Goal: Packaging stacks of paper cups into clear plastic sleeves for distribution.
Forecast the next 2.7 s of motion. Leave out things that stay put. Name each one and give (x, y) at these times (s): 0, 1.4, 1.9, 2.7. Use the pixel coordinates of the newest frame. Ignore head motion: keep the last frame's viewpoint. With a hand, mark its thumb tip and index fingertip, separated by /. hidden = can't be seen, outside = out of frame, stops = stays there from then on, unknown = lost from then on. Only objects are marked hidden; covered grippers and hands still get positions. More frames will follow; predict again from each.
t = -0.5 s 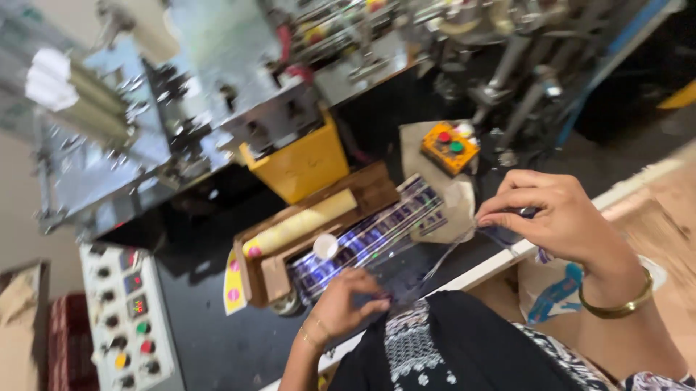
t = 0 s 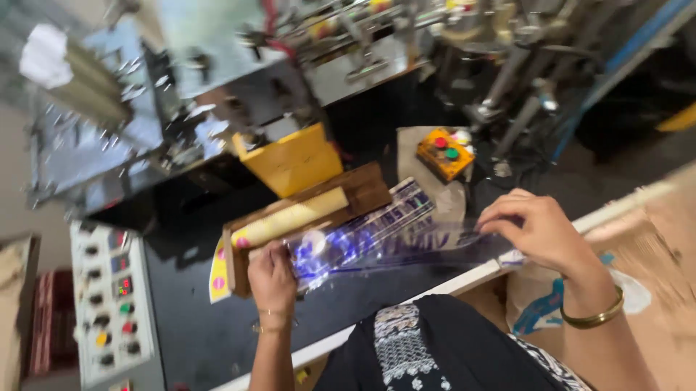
clear plastic sleeve with blue print: (386, 248) (358, 241) (406, 254) (389, 250)
left hand: (285, 244)/(295, 256) (230, 252)/(233, 255) (370, 258)/(368, 253) (409, 248)/(387, 231)
right hand: (491, 223)/(484, 218) (468, 200)/(469, 214) (439, 240)/(449, 243) (403, 238)/(402, 228)

